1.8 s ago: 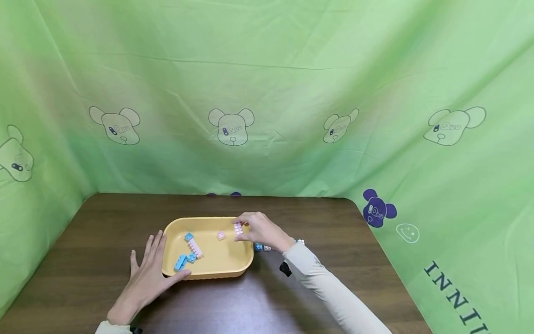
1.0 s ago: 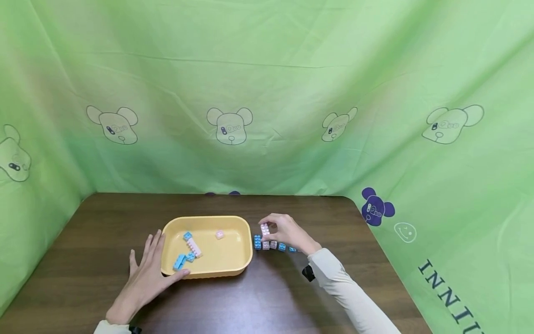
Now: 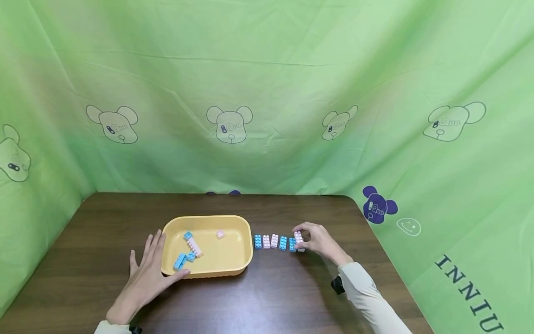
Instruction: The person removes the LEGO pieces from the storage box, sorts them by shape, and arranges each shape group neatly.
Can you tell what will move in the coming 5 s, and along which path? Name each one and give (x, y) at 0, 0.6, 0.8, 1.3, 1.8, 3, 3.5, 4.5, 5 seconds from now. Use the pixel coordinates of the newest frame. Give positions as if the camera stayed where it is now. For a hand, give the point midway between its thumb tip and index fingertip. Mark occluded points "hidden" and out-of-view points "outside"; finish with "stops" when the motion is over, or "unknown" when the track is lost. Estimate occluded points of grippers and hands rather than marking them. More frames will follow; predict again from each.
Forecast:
pink rectangular LEGO brick: (299, 237) (309, 241) stops
right hand: (308, 239) (317, 244) (319, 244) (320, 246) (320, 245) (307, 223) (280, 219) (237, 227) (218, 232)

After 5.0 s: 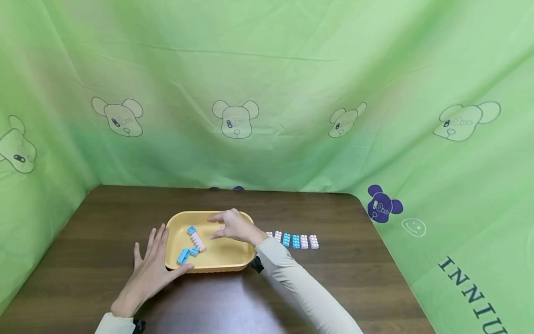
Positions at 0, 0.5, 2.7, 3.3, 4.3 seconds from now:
blue rectangular LEGO brick: (184, 256) (184, 256) hidden (182, 244) (207, 237)
right hand: (222, 228) (200, 242) unknown

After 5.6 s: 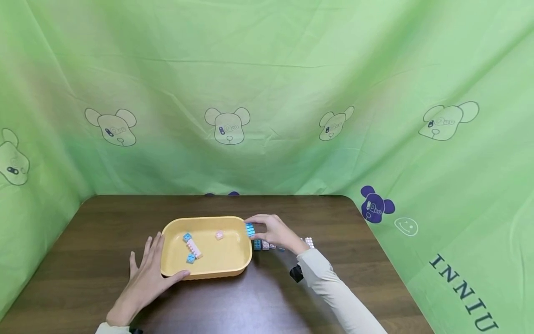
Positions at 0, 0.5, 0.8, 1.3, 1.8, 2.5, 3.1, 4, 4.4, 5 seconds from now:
blue rectangular LEGO brick: (250, 229) (278, 228) (294, 232) (314, 238) (318, 242) stops
right hand: (261, 230) (291, 229) (307, 233) (326, 240) (330, 244) (331, 240) (308, 219) (237, 231) (214, 243) (199, 260)

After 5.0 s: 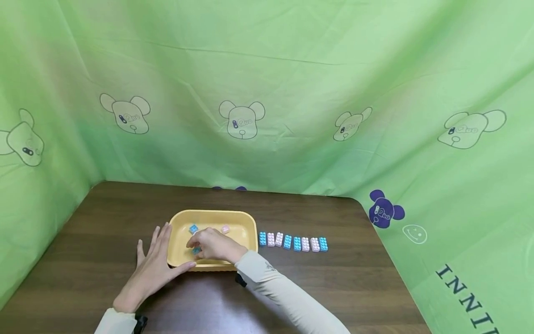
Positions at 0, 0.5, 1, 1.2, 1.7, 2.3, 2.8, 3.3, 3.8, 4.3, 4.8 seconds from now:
small blue square LEGO brick: (196, 250) (196, 250) (196, 250) (196, 250) (196, 251) (198, 248) (212, 246) (226, 243) (246, 240) (265, 240) (263, 252)
right hand: (205, 254) (208, 251) (210, 252) (210, 252) (210, 252) (209, 250) (223, 249) (238, 245) (256, 242) (275, 242) (274, 253)

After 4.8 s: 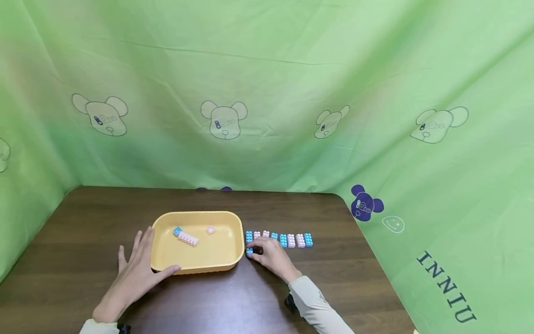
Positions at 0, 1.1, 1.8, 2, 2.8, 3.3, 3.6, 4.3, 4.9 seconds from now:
small pink square LEGO brick: (210, 230) (210, 230) (210, 230) (210, 227) (210, 229) (211, 230) (214, 230) (227, 230) (240, 234)
right hand: (261, 251) (244, 226) (224, 227) (224, 229) (226, 230) (223, 233) (223, 233) (236, 229) (251, 234)

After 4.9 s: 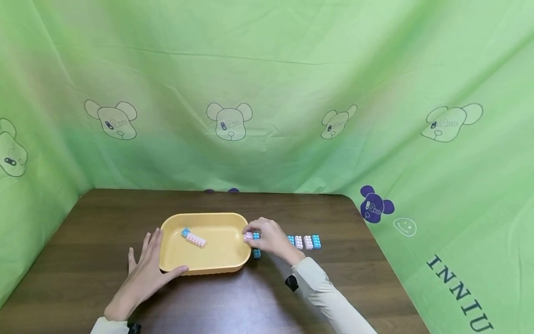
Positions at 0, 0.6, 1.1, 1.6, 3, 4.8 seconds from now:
small pink square LEGO brick: (248, 237) (263, 244) (266, 252) (265, 254) hidden hidden
right hand: (258, 237) (273, 245) (278, 252) (277, 253) (226, 226) unknown

